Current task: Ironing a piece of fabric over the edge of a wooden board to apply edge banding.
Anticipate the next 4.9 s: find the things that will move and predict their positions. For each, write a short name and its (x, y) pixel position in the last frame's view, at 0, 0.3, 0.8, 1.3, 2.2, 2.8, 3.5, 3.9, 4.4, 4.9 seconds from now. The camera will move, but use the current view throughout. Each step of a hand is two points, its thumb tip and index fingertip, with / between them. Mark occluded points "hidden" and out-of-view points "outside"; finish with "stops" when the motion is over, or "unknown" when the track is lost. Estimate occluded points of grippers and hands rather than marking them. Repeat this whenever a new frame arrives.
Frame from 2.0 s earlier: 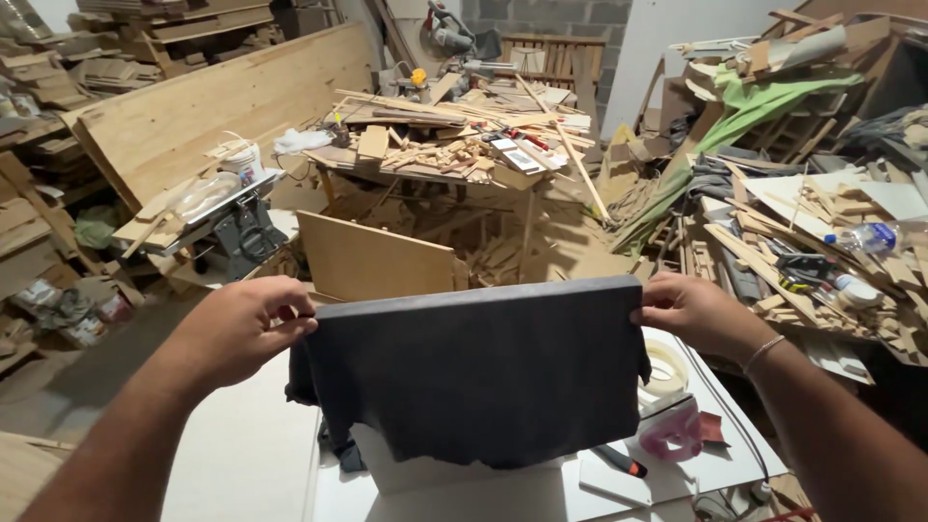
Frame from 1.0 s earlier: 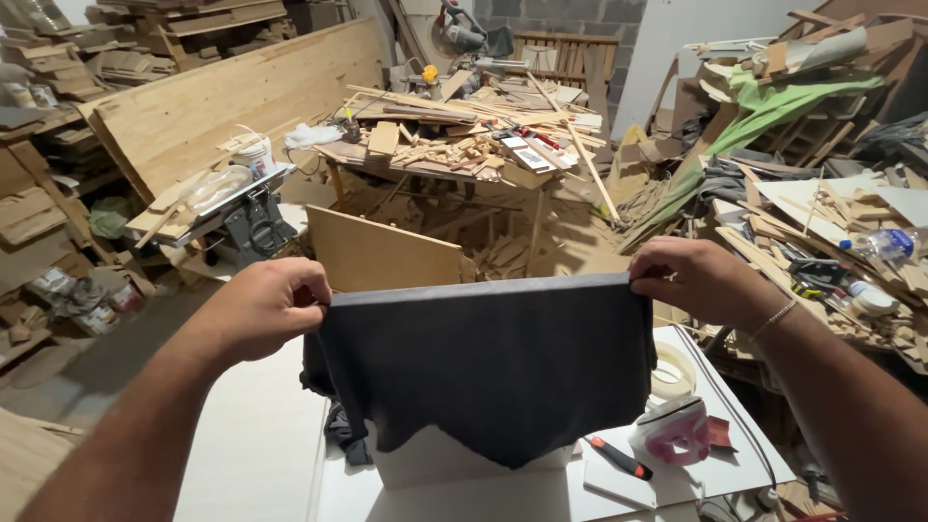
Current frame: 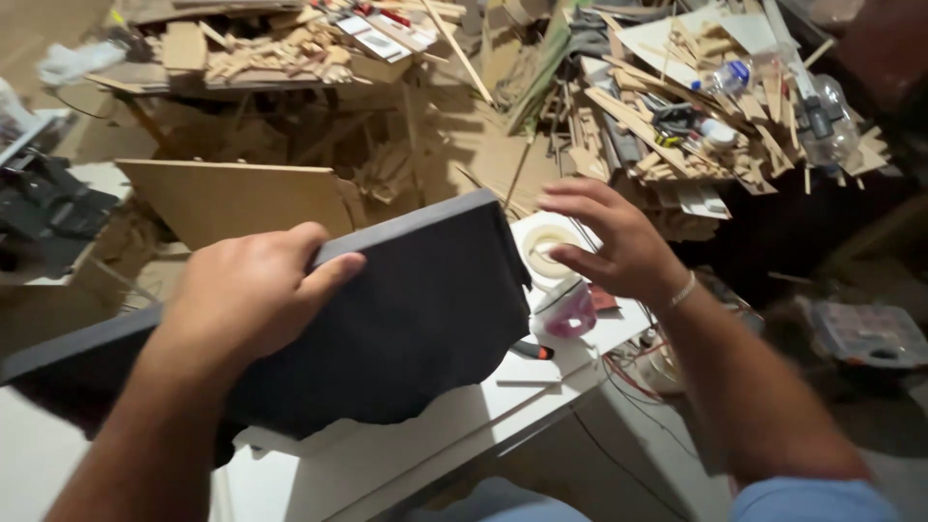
dark gray cloth: (370, 334) (384, 331) (370, 310) (368, 325) (335, 388) (350, 364) (357, 370) (361, 376) (362, 372) (343, 368)
pink clothes iron: (564, 309) (564, 309) (555, 294) (627, 307) (533, 195) (454, 194) (477, 187) (439, 200) stops
left hand: (356, 263)/(307, 282) (358, 269)/(307, 284) (344, 278)/(295, 298) (364, 279)/(312, 291) (369, 318)/(316, 198) (359, 313)/(301, 183) (363, 309)/(302, 188) (357, 306)/(303, 188) (360, 297)/(306, 195) (307, 279)/(289, 268)
right hand: (550, 252)/(540, 204) (598, 331)/(606, 313) (558, 314)/(560, 309) (637, 308)/(642, 303) (477, 162)/(531, 136) (392, 147)/(461, 128) (418, 134)/(486, 124) (376, 148)/(451, 127) (384, 132)/(453, 122) (384, 134)/(455, 122)

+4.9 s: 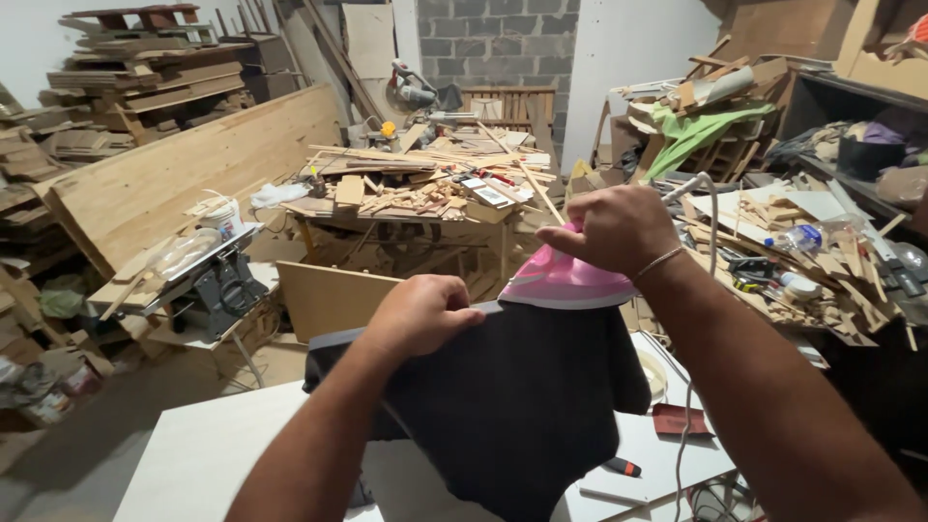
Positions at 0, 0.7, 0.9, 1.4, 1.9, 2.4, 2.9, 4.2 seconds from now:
dark gray cloth: (490, 391) (474, 384) (479, 384) (473, 390) (474, 388) (459, 388) (490, 381) (490, 382)
pink clothes iron: (573, 276) (557, 277) (535, 281) (526, 283) (562, 276) (467, 289) (525, 275) (523, 277)
left hand: (480, 319)/(464, 314) (441, 335)/(434, 309) (440, 333)/(433, 276) (444, 335)/(426, 306) (444, 338)/(425, 314) (408, 248)/(409, 238) (444, 300)/(433, 313) (407, 259)/(415, 254)
right hand: (544, 235)/(587, 234) (527, 233)/(572, 236) (500, 236)/(544, 240) (489, 243)/(533, 247) (536, 239)/(577, 237) (430, 250)/(478, 249) (491, 238)/(532, 238) (491, 237)/(531, 237)

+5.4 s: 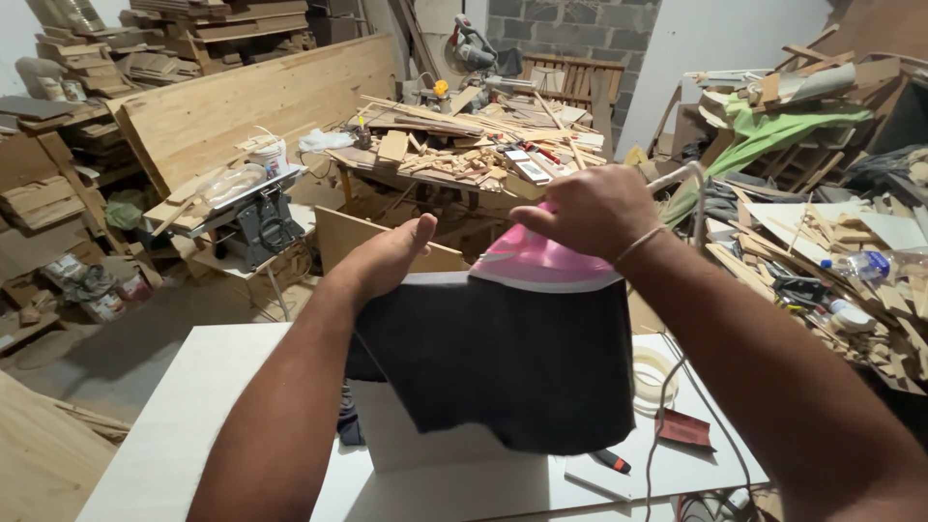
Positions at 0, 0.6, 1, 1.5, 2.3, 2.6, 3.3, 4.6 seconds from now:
pink clothes iron: (547, 257) (608, 253) (575, 254) (493, 261) (558, 253) (602, 251) (552, 261) (612, 256)
left hand: (429, 213)/(435, 232) (449, 267)/(440, 249) (438, 232)/(441, 233) (413, 207)/(429, 211) (426, 205)/(434, 225) (424, 205)/(434, 228) (424, 209)/(438, 231) (454, 272)/(439, 276)
right hand: (514, 210)/(560, 224) (583, 209)/(627, 214) (551, 206)/(591, 218) (463, 221)/(510, 227) (532, 206)/(577, 222) (575, 208)/(622, 214) (522, 213)/(570, 227) (589, 212)/(634, 220)

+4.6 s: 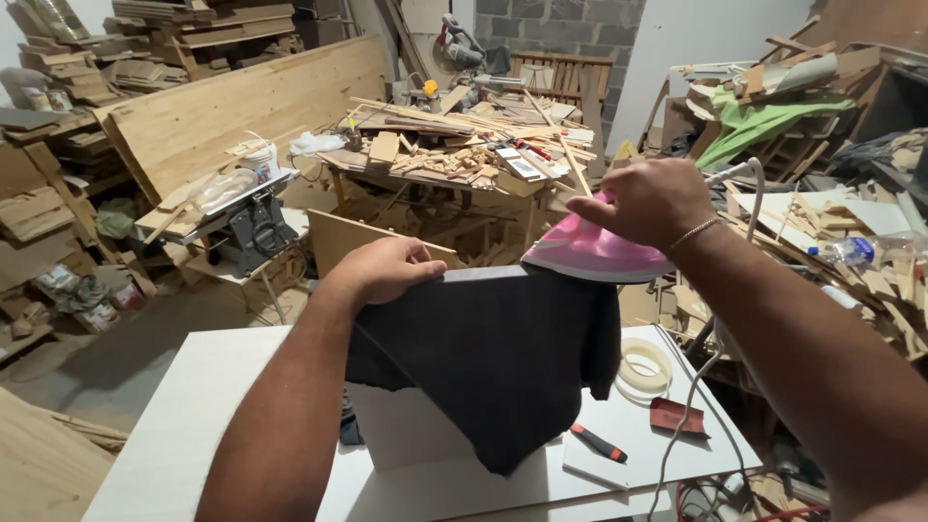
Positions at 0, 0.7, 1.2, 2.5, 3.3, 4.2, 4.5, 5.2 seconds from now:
dark gray cloth: (486, 355) (472, 358) (458, 356) (451, 362) (453, 361) (459, 364) (453, 367) (447, 368)
pink clothes iron: (599, 246) (527, 251) (486, 255) (418, 267) (399, 279) (372, 286) (348, 288) (342, 286)
left hand: (445, 267)/(432, 271) (413, 290)/(405, 280) (364, 299)/(362, 289) (334, 300)/(335, 287) (382, 315)/(359, 321) (376, 335)/(362, 346) stops
right hand: (575, 204)/(619, 210) (496, 204)/(545, 212) (455, 208)/(506, 215) (381, 229)/(433, 225) (361, 234)/(417, 230) (328, 242)/(389, 240) (304, 245)/(366, 245) (298, 242)/(363, 238)

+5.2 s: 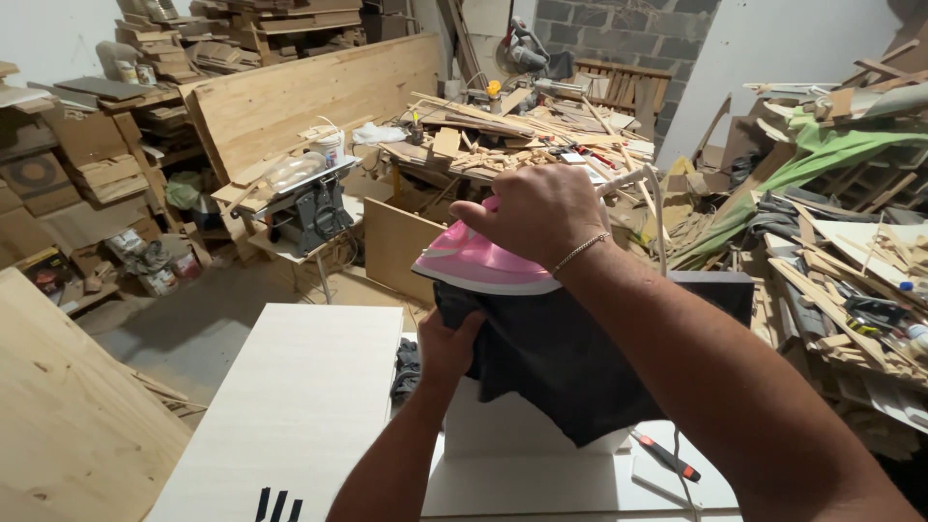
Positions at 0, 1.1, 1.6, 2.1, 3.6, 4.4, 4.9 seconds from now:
dark gray cloth: (548, 355) (540, 358) (530, 347) (531, 350) (530, 357) stops

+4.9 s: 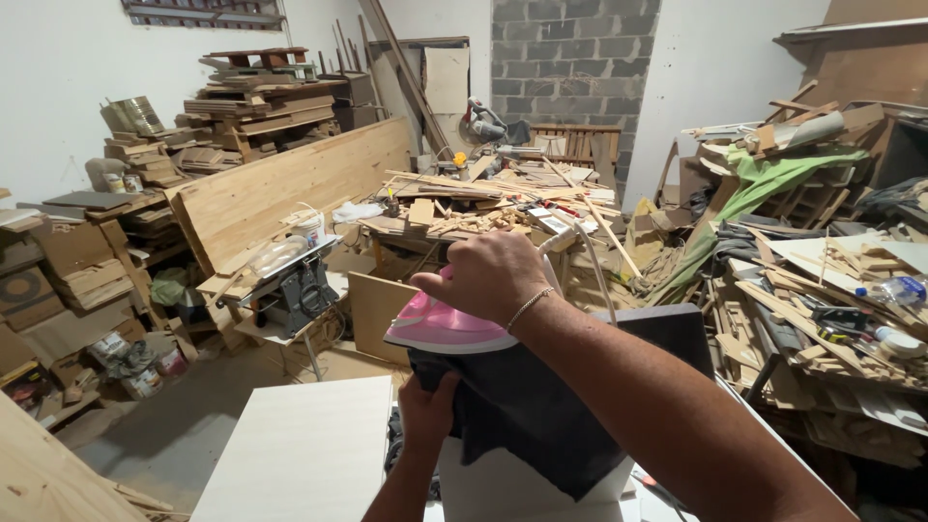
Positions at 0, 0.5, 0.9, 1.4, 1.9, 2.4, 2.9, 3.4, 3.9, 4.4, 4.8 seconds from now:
dark gray cloth: (519, 409) (519, 407) (520, 407) (520, 410) (534, 407) (560, 398) (547, 407) (529, 409) (535, 409) (567, 394) (570, 401)
pink clothes iron: (455, 320) (455, 320) (454, 319) (454, 320) (486, 316) (574, 302) (524, 311) (445, 325) (469, 321) (602, 301) (613, 299)
right hand: (413, 281)/(469, 282) (412, 281)/(468, 280) (412, 281)/(470, 281) (412, 281)/(470, 283) (448, 276)/(501, 283) (544, 264)/(591, 269) (491, 270)/(540, 277) (406, 285)/(460, 289) (429, 282)/(483, 286) (570, 262)/(612, 269) (582, 261)/(626, 270)

